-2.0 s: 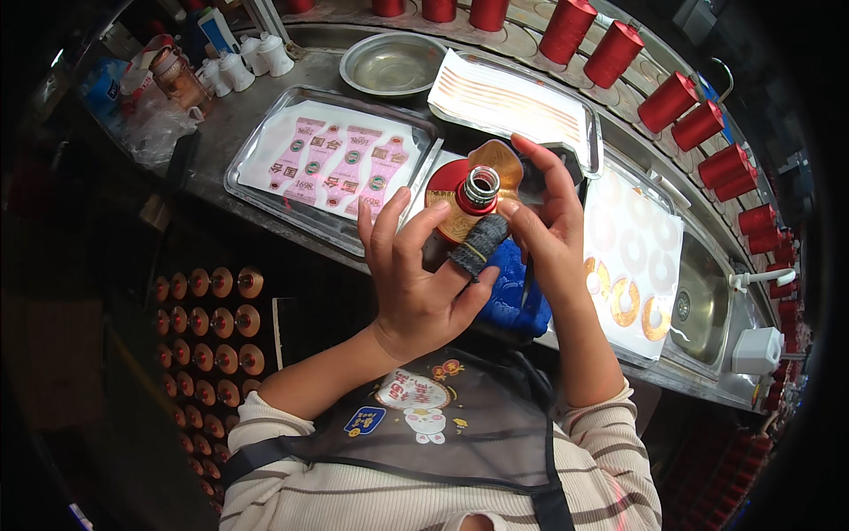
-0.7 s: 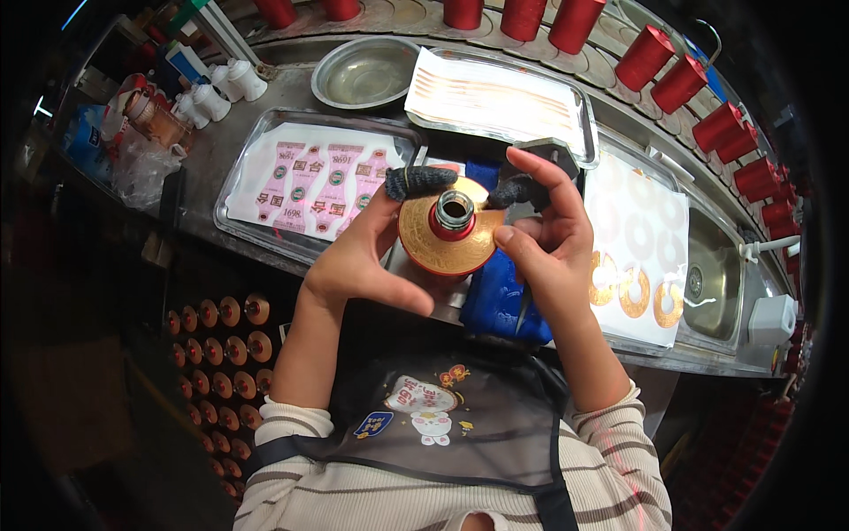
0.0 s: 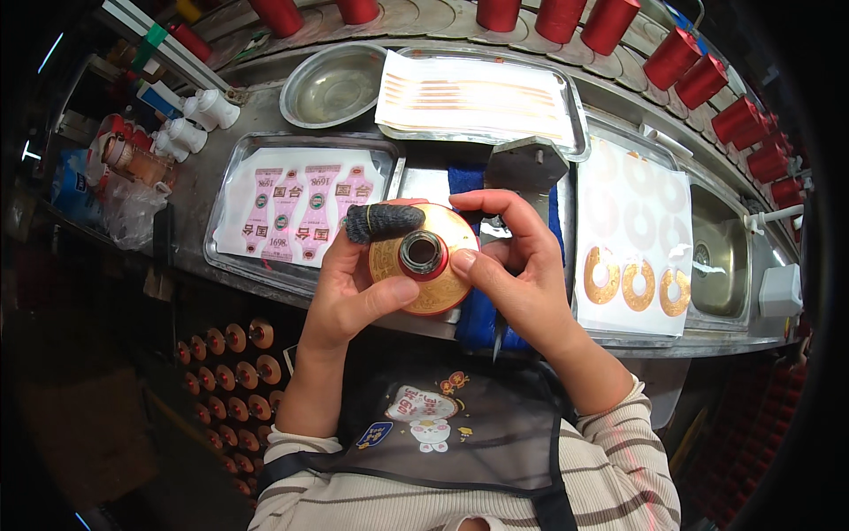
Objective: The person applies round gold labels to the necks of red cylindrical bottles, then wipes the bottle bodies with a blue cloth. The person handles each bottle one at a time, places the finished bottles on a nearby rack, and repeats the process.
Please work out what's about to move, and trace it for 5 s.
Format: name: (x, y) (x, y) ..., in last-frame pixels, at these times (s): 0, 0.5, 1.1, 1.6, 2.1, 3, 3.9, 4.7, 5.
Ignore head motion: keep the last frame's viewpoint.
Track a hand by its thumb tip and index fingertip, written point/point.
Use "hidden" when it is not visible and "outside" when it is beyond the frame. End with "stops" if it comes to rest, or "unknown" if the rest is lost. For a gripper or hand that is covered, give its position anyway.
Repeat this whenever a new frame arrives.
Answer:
red cylindrical bottle: (423, 262) (424, 263) (423, 263) (421, 261) (424, 265) (425, 260) (452, 248) (456, 224) (460, 233)
gold ring label: (423, 259) (424, 262) (423, 261) (421, 260) (424, 264) (427, 256) (459, 233) (469, 215) (473, 223)
dark blue squeegee card: (499, 339) (499, 339) (499, 339) (499, 339) (499, 339) (498, 247) (508, 272) (519, 248) (503, 260)
right hand: (456, 259)/(457, 206) (452, 264)/(451, 214) (459, 263)/(453, 215) (452, 248)/(452, 212) (456, 265)/(453, 217) (483, 234)/(498, 202) (506, 286)/(490, 285) (504, 265)/(506, 247) (486, 276)/(482, 258)

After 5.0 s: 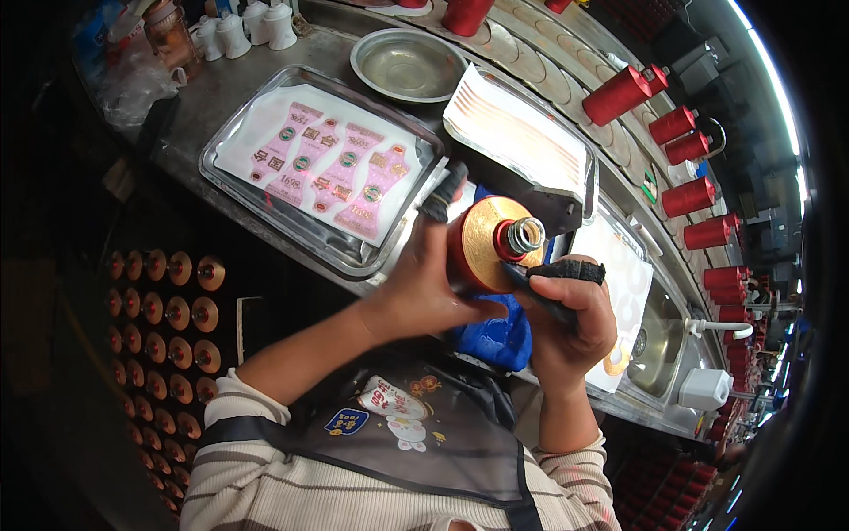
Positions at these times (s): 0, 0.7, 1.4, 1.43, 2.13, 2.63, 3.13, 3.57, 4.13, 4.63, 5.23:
red cylindrical bottle: (488, 248) (497, 245) (482, 236) (483, 236) (461, 246) (468, 257) (479, 249) (474, 238) (516, 298) (516, 286) (524, 294)
gold ring label: (503, 244) (509, 236) (491, 224) (492, 226) (467, 244) (479, 255) (492, 241) (482, 226) hidden hidden hidden
dark blue squeegee card: (539, 287) (540, 281) (429, 301) (446, 305) (546, 232) (512, 194) (548, 263) (502, 300) hidden hidden hidden
left hand: (500, 304)/(465, 196) (507, 302)/(482, 190) (494, 280)/(463, 206) (493, 279)/(462, 206) (463, 301)/(461, 205) (454, 310)/(489, 220) (486, 298)/(491, 216) (475, 279)/(460, 210) (551, 292)/(513, 232) (557, 280)/(513, 219) (254, 152)/(240, 125)
right hand: (515, 294)/(532, 281) (516, 288)/(535, 276) (469, 306)/(469, 290) (468, 316)/(469, 298) (531, 218)/(540, 206) (491, 180)/(500, 164) (527, 275)/(537, 263) (486, 324)/(493, 313) (516, 336)/(529, 301) (526, 319)/(536, 285) (550, 319)/(545, 300)

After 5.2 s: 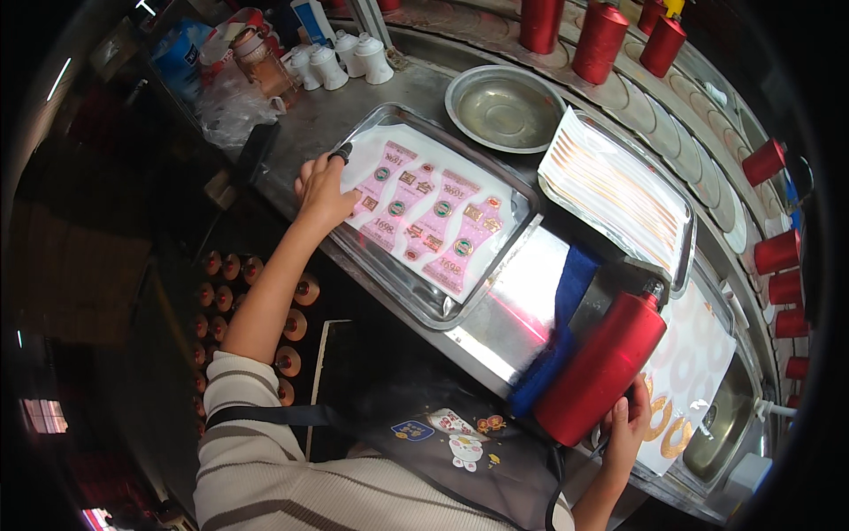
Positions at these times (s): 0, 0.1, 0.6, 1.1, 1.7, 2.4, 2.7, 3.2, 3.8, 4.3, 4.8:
red cylindrical bottle: (604, 365) (604, 367) (609, 366) (603, 361) (600, 364) (590, 355) (592, 348) (593, 360) (598, 365) stops
pink label decal with gold lettering: (379, 181) (376, 170) (374, 155) (371, 153) (362, 153) (611, 389) (611, 434) (597, 372) stops
left hand: (355, 189)/(341, 161) (349, 181)/(329, 156) (339, 160)/(324, 152) (326, 150)/(317, 150) (323, 137)/(320, 134) (540, 356)/(596, 261) (616, 401)/(679, 342) (631, 301)/(638, 284) (555, 411)/(602, 351) (558, 411)/(605, 349) (555, 416)/(608, 355)
right hand: (620, 398)/(623, 373) (622, 400)/(624, 375) (624, 399)/(628, 374) (620, 394)/(618, 370) (618, 394)/(616, 370) (573, 413)/(614, 363) (591, 404)/(617, 359) (558, 404)/(631, 362) (585, 381)/(641, 327) (582, 385)/(630, 327) (578, 395)/(628, 333)

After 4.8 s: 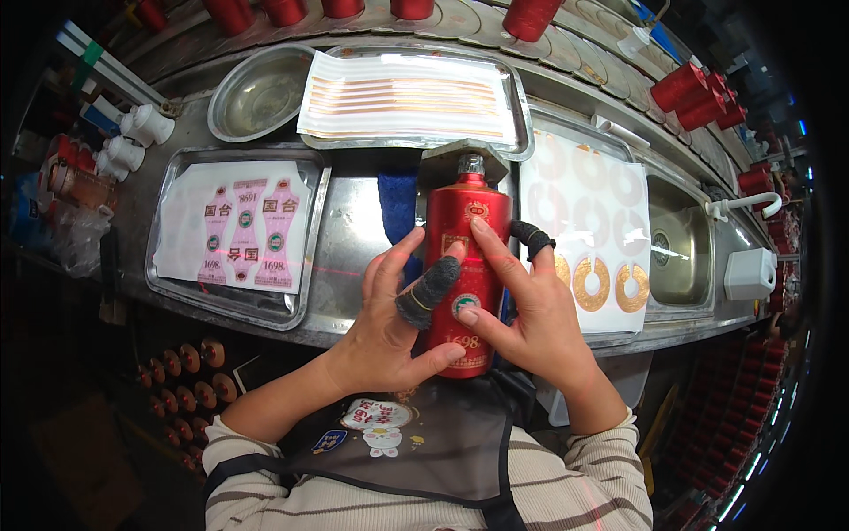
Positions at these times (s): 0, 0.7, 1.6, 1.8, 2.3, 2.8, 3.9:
dark blue squeegee card: hidden hidden hidden hidden hidden (484, 348) (459, 376)
left hand: (458, 351)/(463, 260) (451, 338)/(436, 244) (448, 348)/(442, 251) (448, 347)/(444, 249) (448, 347)/(439, 244) (457, 367)/(420, 247) (429, 354)/(395, 256)
right hand: (466, 318)/(478, 225) (473, 309)/(497, 211) (468, 353)/(491, 240) (470, 353)/(490, 239) (497, 317)/(514, 225) (484, 340)/(488, 312) (465, 393)/(461, 395)

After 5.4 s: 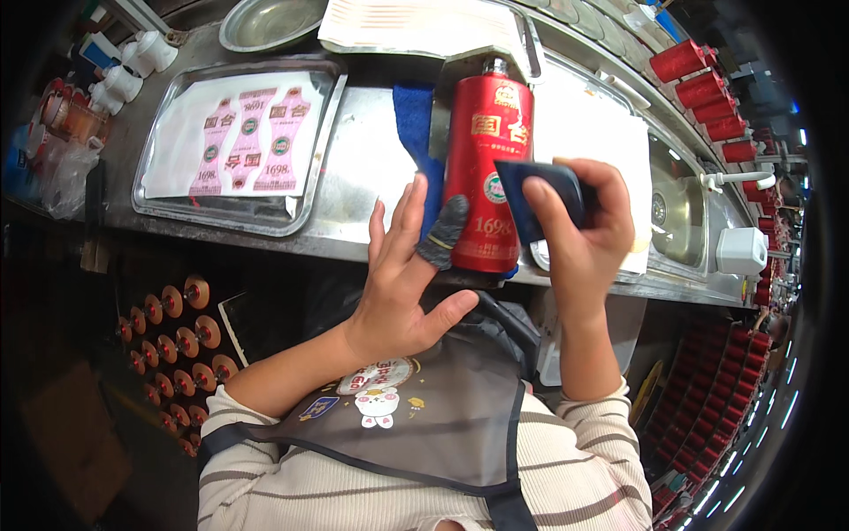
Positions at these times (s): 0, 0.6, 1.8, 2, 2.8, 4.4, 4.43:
dark blue squeegee card: (537, 198) (574, 167) (562, 134) (486, 161) (548, 247) hidden hidden
left hand: (468, 292)/(460, 214) (443, 176)/(422, 190) (486, 265)/(481, 233) (448, 292)/(442, 254) (462, 265)/(459, 221) (447, 216)/(426, 161) (437, 245)/(416, 190)
right hand: (521, 193)/(545, 173) (562, 150)/(575, 145) (541, 132)/(559, 118) (489, 198)/(482, 185) (533, 233)/(548, 231) (574, 242)/(572, 254) (560, 262)/(560, 272)

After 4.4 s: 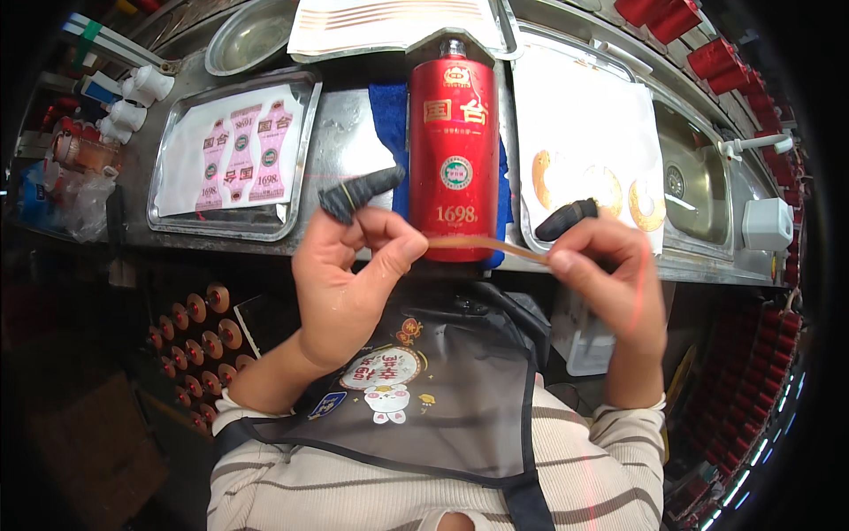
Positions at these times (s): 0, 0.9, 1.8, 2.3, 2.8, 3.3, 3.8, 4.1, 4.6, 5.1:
red cylindrical bottle: (454, 157) (454, 157) (454, 157) (454, 157) (454, 157) (454, 157) (454, 157) (470, 151) (462, 154) (452, 157)
pink label decal with gold lettering: (456, 157) (456, 157) (456, 157) (456, 157) (456, 157) (456, 157) (456, 157) (476, 152) (467, 155) (457, 158)
thin gold strip decal: (486, 243) (474, 237) (470, 239) (470, 241) (469, 243) (466, 242) (472, 244) (470, 246) (473, 248) (481, 252)
left hand: (416, 242)/(391, 188) (423, 226)/(408, 192) (422, 225)/(405, 206) (422, 232)/(405, 195) (423, 234)/(405, 202) (418, 230)/(402, 202) (434, 237)/(407, 167) (448, 241)/(420, 169) (453, 251)/(419, 174) (463, 251)/(434, 188)
right hand: (556, 253)/(559, 264) (532, 231)/(537, 241) (525, 230)/(529, 239) (518, 233)/(522, 242) (517, 234)/(521, 243) (509, 235)/(516, 238) (537, 225)/(538, 210) (496, 235)/(514, 208) (502, 238)/(520, 212) (502, 241)/(526, 209)

